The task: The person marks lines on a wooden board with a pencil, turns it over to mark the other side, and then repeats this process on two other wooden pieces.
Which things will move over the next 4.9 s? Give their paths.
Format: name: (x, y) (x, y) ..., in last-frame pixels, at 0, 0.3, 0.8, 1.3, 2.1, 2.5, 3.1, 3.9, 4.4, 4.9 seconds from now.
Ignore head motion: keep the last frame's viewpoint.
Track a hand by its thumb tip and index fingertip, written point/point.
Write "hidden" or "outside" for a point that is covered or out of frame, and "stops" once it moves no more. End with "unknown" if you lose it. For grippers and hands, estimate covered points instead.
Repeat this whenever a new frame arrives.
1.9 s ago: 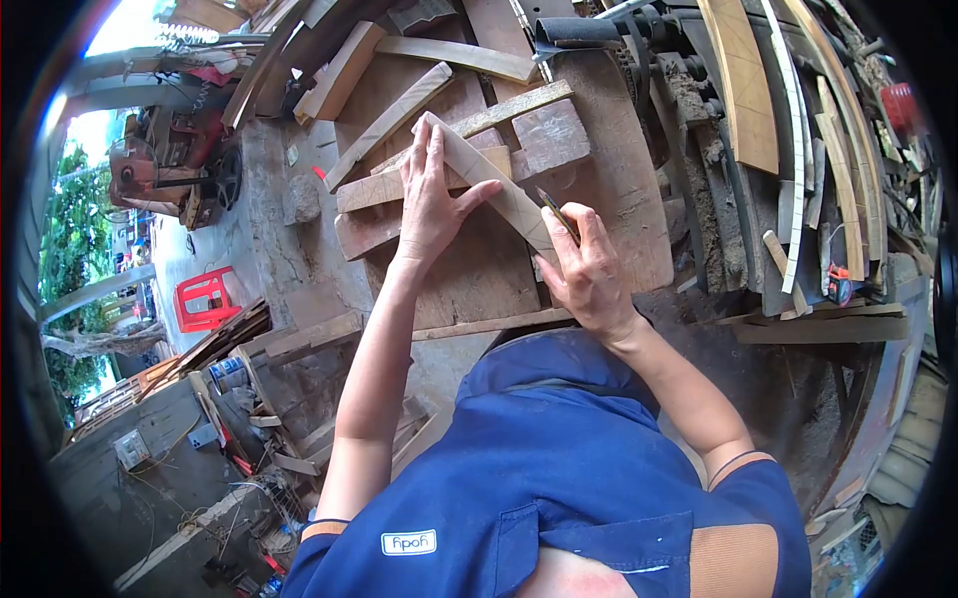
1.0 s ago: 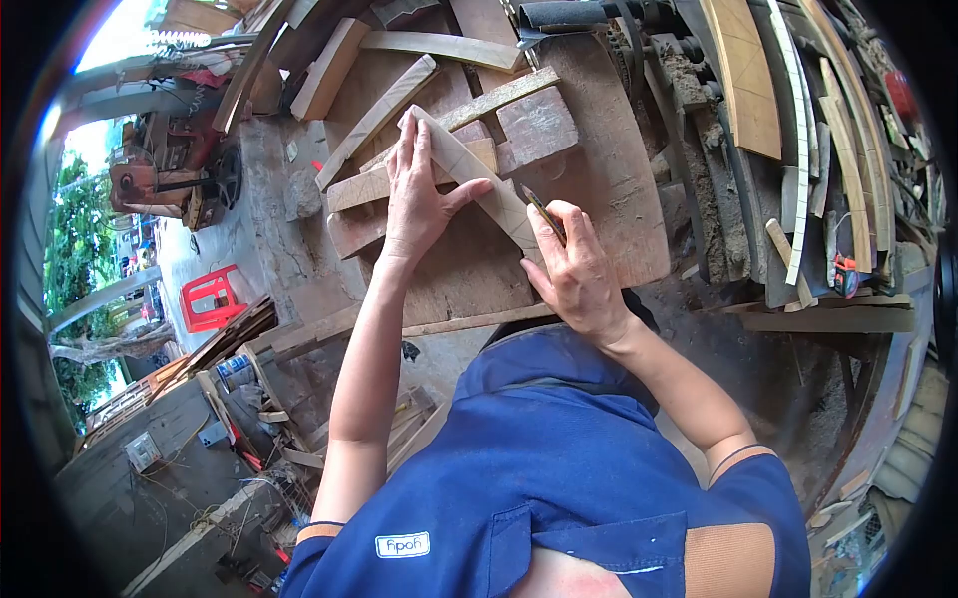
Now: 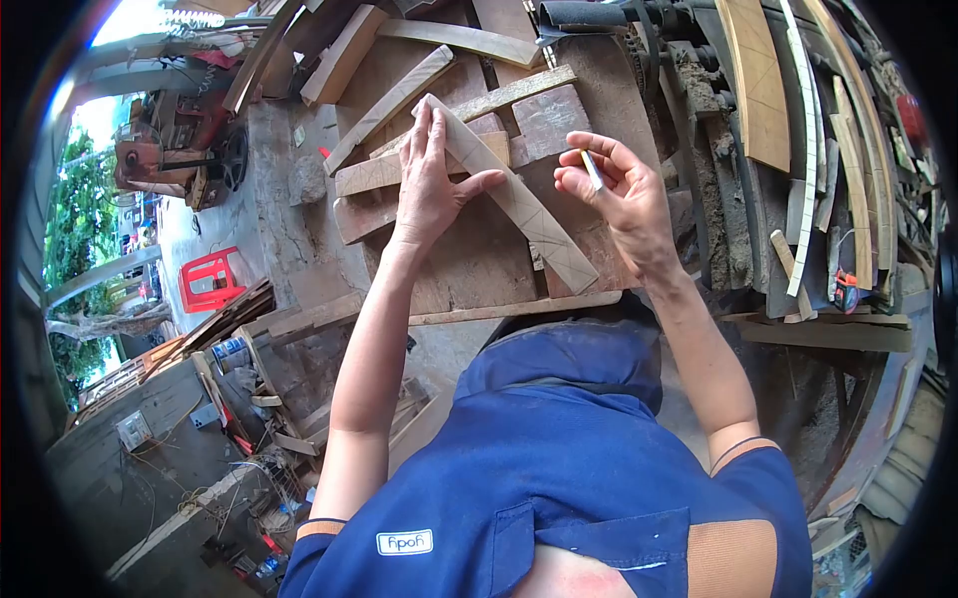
pale curved wooden slat with pencil marks: (504, 185) (504, 184) (502, 187) (501, 186) (503, 185) (504, 185) (480, 201) (504, 155) (503, 154) (497, 149)
yellow and black pencil: (591, 169) (548, 155) (501, 150) (504, 148) (501, 140) (564, 186) (562, 174) (538, 66) (529, 62) (506, 70)
right hand: (571, 166)/(567, 140) (537, 146)/(525, 140) (492, 151)/(490, 135) (494, 149)/(496, 138) (488, 142)/(489, 134) (540, 194)/(542, 181) (578, 238)/(554, 186) (580, 100)/(535, 80) (573, 93)/(526, 78) (573, 93)/(497, 45)

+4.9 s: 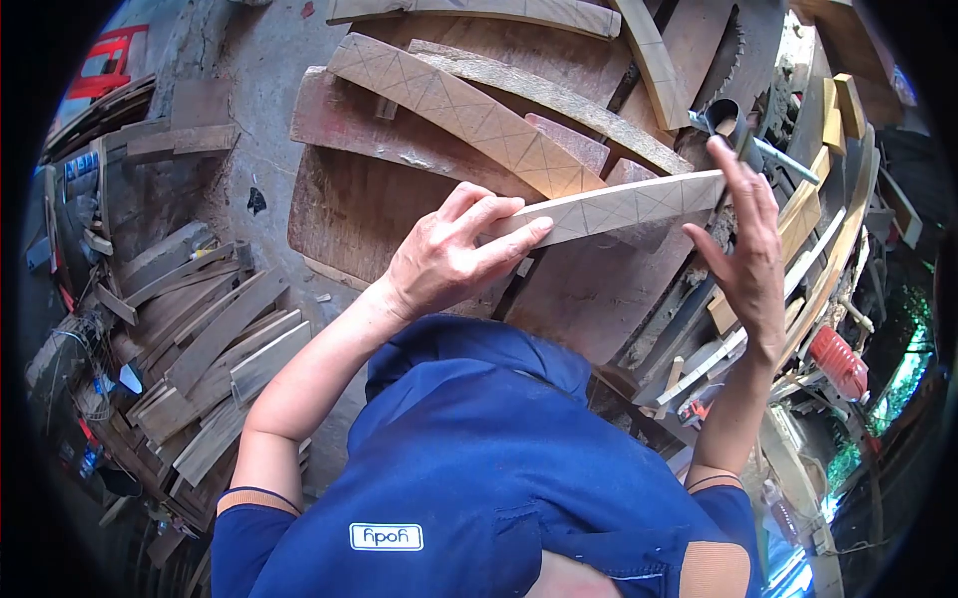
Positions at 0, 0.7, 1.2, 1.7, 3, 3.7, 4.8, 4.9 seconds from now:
pale curved wooden slat with pencil marks: (599, 211) (605, 208) (606, 210) (606, 210) (605, 211) (615, 214) (647, 274) (651, 282)
yellow and black pencil: (684, 157) (668, 160) (673, 158) (664, 159) (631, 172) (686, 187) (675, 351) (674, 361)
left hand: (509, 252)/(550, 226) (516, 257)/(554, 227) (518, 260)/(551, 230) (515, 259)/(553, 229) (513, 257)/(549, 228) (503, 255)/(553, 228) (477, 159)/(495, 105) (475, 155)/(484, 120)
right hand: (695, 228)/(715, 145) (643, 162)/(620, 135) (648, 156)/(627, 130) (650, 155)/(634, 146) (606, 169)/(618, 173) (688, 190)/(687, 175) (660, 351)/(688, 332) (659, 357)/(689, 341)

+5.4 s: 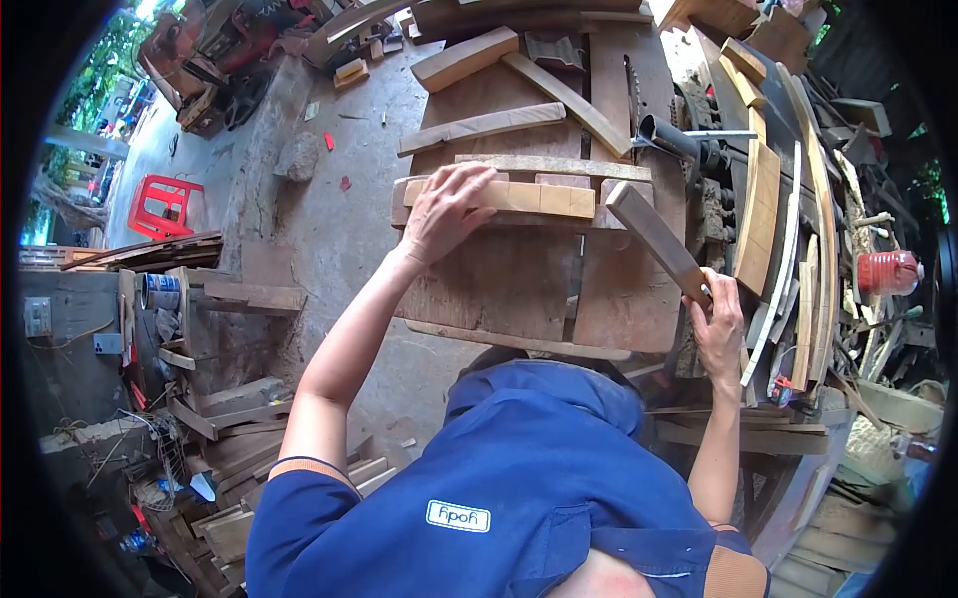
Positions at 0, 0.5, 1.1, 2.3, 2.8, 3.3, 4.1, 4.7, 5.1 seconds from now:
pale curved wooden slat with pencil marks: (659, 239) (630, 230) (466, 234) (435, 238) (444, 239) (427, 235) stops
yellow and black pencil: (705, 290) (678, 278) (516, 256) (448, 288) (478, 271) (484, 245) (445, 283) (436, 284) (435, 284)
left hand: (491, 212)/(493, 171) (495, 201)/(485, 165) (403, 216)/(393, 193) (412, 199)/(387, 170) (386, 216)/(376, 198) (375, 231)/(377, 221) (402, 187)/(393, 171) stops
right hand: (691, 298)/(704, 269) (665, 292)/(673, 260) (515, 267)/(511, 231) (448, 288)/(441, 242) (493, 263)/(485, 233) (490, 251)/(469, 219) (444, 287)/(449, 232) (435, 285)/(446, 231) (434, 287)/(445, 233)

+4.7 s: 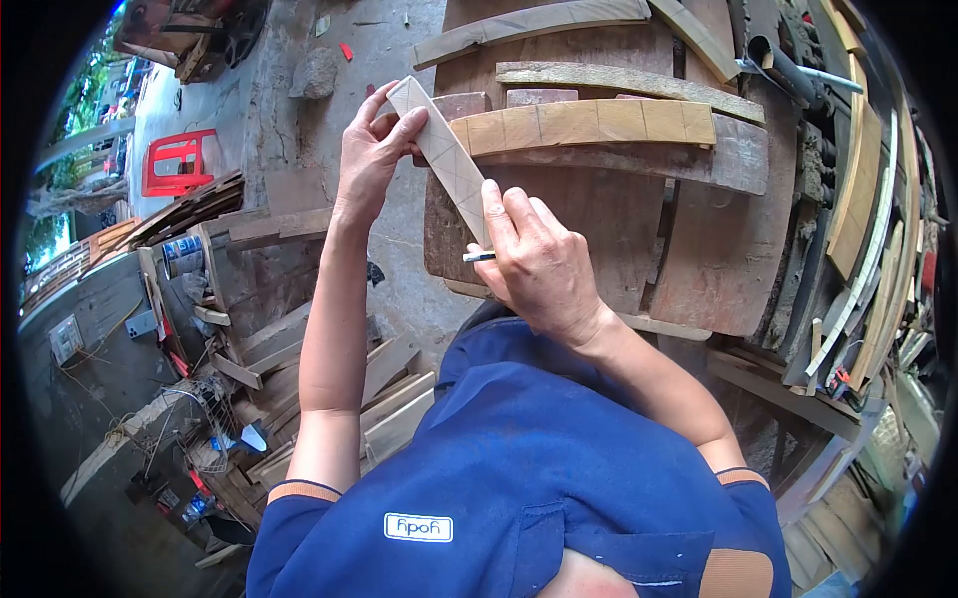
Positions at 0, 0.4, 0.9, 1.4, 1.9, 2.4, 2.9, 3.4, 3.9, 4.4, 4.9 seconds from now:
yellow and black pencil: (481, 257) (479, 256) (481, 257) (482, 254) (544, 147) (488, 126) (493, 124) (472, 116) (473, 111) (489, 129) (501, 149)
right hand: (479, 254)/(491, 182) (478, 256)/(490, 185) (484, 255)/(490, 184) (482, 255)/(487, 182) (513, 118)/(511, 129) (470, 120)/(467, 116) (476, 121)/(473, 121) (452, 114)/(457, 112) (452, 108)/(460, 112) (475, 130)/(479, 133) (487, 146)/(486, 145)

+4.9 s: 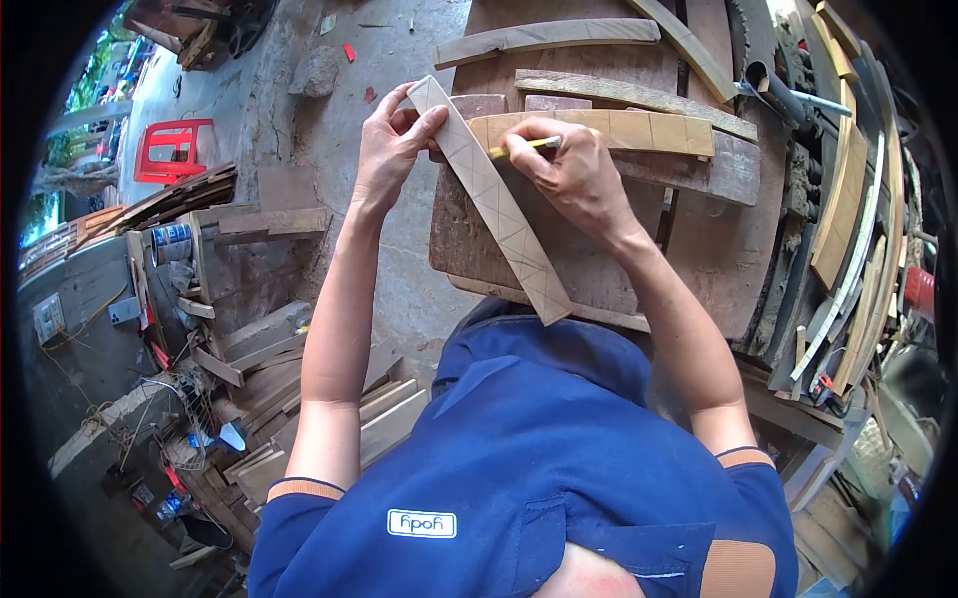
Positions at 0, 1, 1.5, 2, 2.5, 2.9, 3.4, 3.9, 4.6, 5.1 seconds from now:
pale curved wooden slat with pencil marks: (488, 194) (494, 147) (493, 140) (496, 140) (480, 134) (482, 135) (483, 139) (485, 134) (488, 155) (514, 202)
yellow and black pencil: (524, 147) (557, 34) (527, 22) (526, 22) (484, 39) (442, 60) (446, 116) (472, 75) (526, 41) (654, 186)
left hand: (445, 108)/(429, 86) (436, 209)/(443, 190) (453, 203)/(459, 183) (455, 194)/(469, 181) (456, 190)/(467, 178) (459, 191)/(474, 186) (458, 190)/(473, 183) (459, 189)/(472, 185) (458, 204)/(470, 193) (447, 183)/(446, 185)
right hand: (512, 142)/(508, 142) (592, 89)/(550, 50) (570, 64)/(524, 41) (570, 64)/(523, 41) (570, 32)/(476, 4) (425, 48)/(434, 70) (434, 125)/(446, 122) (462, 87)/(471, 83) (527, 52)/(503, 44) (624, 261)/(625, 192)

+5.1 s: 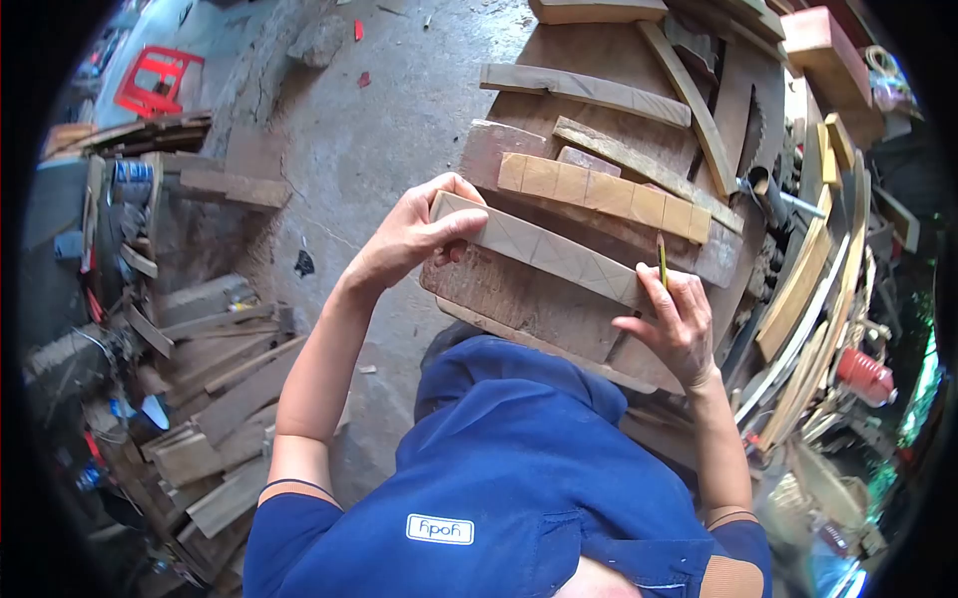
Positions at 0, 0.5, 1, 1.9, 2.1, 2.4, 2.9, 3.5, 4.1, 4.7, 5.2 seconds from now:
pale curved wooden slat with pencil marks: (542, 250) (546, 218) (550, 216) (543, 212) (544, 212) (544, 212) (545, 211) (547, 220) (533, 226) (534, 216) (538, 225)
yellow and black pencil: (663, 265) (613, 271) (608, 267) (597, 261) (597, 261) (596, 261) (594, 260) (593, 264) (661, 258) (615, 190) (595, 180)
left hand: (487, 215)/(477, 214) (500, 136)/(490, 107) (503, 126)/(494, 104) (502, 124)/(491, 104) (504, 123)/(491, 103) (505, 122)/(493, 101) (507, 120)/(495, 95) (535, 187)/(474, 84) (533, 188)/(478, 82) (530, 190)/(476, 78) (539, 192)/(480, 81)
right hand: (619, 321)/(640, 265) (579, 305)/(607, 268) (580, 300)/(607, 263) (578, 302)/(599, 267) (575, 304)/(600, 263) (574, 304)/(598, 264) (572, 305)/(597, 264) (572, 306)/(595, 268) (639, 261)/(647, 225) (612, 188)/(605, 174) (591, 177)/(584, 172)

